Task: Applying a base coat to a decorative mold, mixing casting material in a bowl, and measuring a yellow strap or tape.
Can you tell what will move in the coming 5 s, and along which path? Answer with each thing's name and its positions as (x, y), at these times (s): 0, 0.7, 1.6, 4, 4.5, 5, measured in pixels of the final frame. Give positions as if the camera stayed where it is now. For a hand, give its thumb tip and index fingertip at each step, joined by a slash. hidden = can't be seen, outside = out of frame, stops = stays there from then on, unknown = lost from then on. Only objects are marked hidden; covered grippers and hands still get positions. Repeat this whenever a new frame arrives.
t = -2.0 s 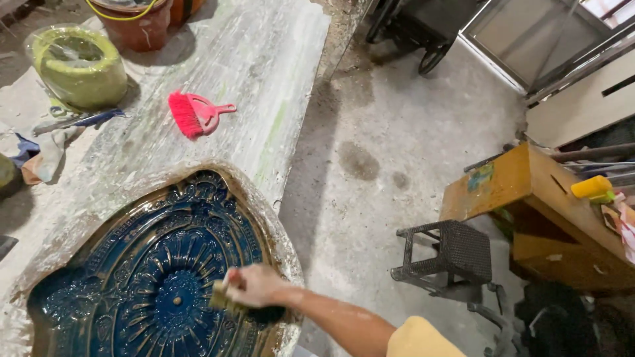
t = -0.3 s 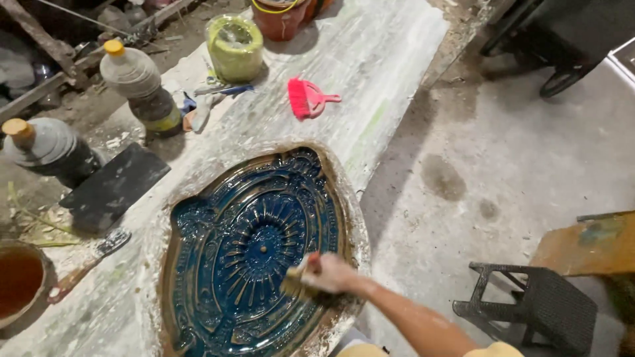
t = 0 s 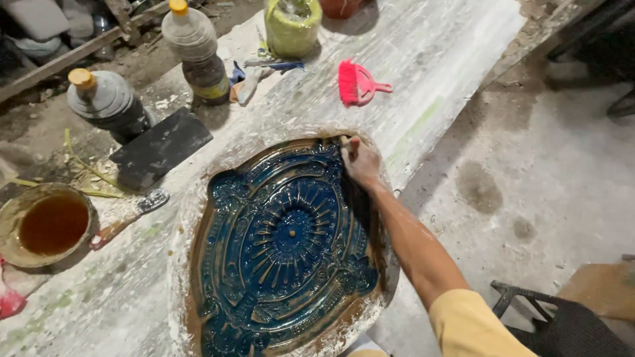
wide paintbrush with yellow and red handle: (346, 145) (330, 154) outside outside outside outside
right hand: (344, 149)/(348, 147) (342, 159)/(347, 161) (287, 324)/(281, 317) (31, 195)/(37, 203) (134, 306)/(137, 312) (377, 285)/(382, 284)

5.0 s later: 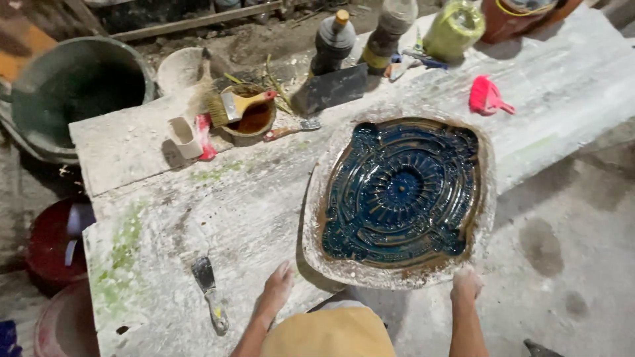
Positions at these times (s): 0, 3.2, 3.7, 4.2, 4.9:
blue ornate oval mold with white rim: (402, 188) (383, 206) stops
metal putty knife: (210, 294) (245, 342) (242, 336) stops
left hand: (290, 269)/(286, 262) (266, 334)/outside outside outside outside

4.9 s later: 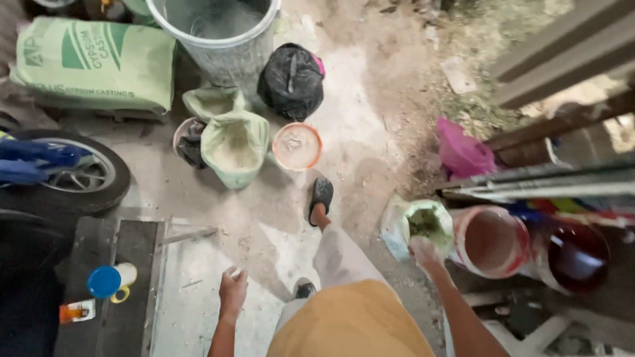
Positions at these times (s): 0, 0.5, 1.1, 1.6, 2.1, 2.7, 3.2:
orange bucket of plaster mix: (297, 147) (297, 147) (273, 124) (286, 159) (309, 185) (384, 228) outside
left hand: (245, 272)/(234, 270) (263, 202)/(257, 202) (249, 140)/(246, 138) (254, 173)/(251, 172) (266, 178)/(265, 174) (360, 180)/(367, 181) (508, 320)/(513, 313)
right hand: (411, 237)/(408, 245) (332, 187)/(334, 182) (295, 123)/(298, 129) (311, 163)/(313, 167) (348, 191)/(351, 195) (438, 281)/(436, 283) outside

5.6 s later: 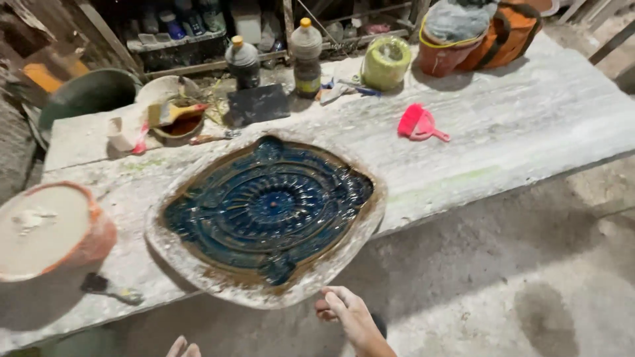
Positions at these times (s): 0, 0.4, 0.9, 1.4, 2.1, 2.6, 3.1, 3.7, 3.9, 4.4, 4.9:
knife with blue handle: (361, 89) (361, 89) (361, 89) (361, 89) (361, 89) (361, 89) (361, 89) (341, 91) (348, 90) (391, 38) (402, 57)
length of yellow plastic strap: hidden hidden hidden hidden hidden hidden (382, 50) (357, 45) (358, 46) (376, 49) (398, 62)
right hand: (332, 289)/(323, 286) (420, 204)/(410, 205) (396, 143)/(390, 147) (386, 145)/(383, 152) (419, 192)/(419, 194) (349, 53)/(349, 57) (360, 112)/(361, 112) (351, 96)/(350, 98) (353, 97)/(354, 98) (394, 45)/(394, 28) (417, 29)/(412, 21)

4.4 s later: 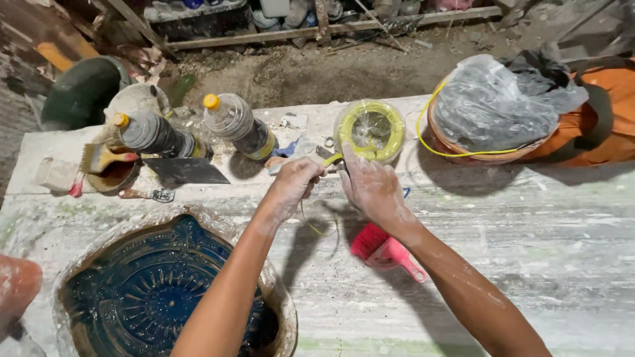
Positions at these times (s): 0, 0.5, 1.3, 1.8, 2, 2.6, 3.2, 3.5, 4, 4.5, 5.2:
knife with blue handle: (339, 163) (374, 176) (416, 192) (420, 198) stops
length of yellow plastic strap: (319, 169) (350, 199) (328, 189) (245, 280) (234, 323) outside outside outside outside outside outside
left hand: (318, 167)/(322, 176) (373, 152)/(379, 166) (338, 186)/(329, 166) (232, 241)/(242, 246) (209, 290)/(221, 292) outside outside outside outside outside outside
right hand: (343, 175)/(350, 144) (389, 156)/(389, 132) (417, 201)/(424, 195) (390, 203)/(398, 200) (299, 312)/(301, 279) outside outside outside outside outside outside

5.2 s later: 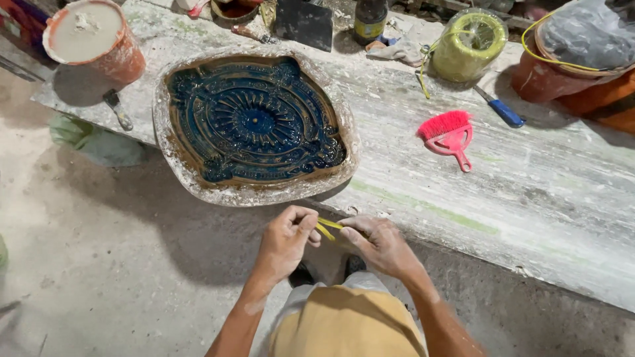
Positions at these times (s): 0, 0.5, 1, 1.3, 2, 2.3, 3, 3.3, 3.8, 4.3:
length of yellow plastic strap: (326, 227) (320, 224) (336, 214) (331, 206) (343, 215) (339, 225) (337, 230) (341, 234) (341, 236) (340, 225)
left hand: (314, 220)/(317, 219) (292, 210)/(293, 209) (327, 226)/(317, 209) (332, 218)/(330, 215) (341, 235)/(337, 224) (343, 232)/(334, 229) (338, 236)/(334, 233) (335, 234)/(335, 238) (335, 234)/(334, 232) (332, 226)/(328, 215)
right hand: (347, 232)/(344, 225) (350, 236)/(350, 235) (338, 238)/(339, 246) (334, 252)/(344, 256) (345, 227)/(348, 227) (342, 235)/(350, 233) (342, 239)/(347, 239) (352, 235)/(350, 239) (340, 242)/(343, 244) (347, 228)/(346, 233)

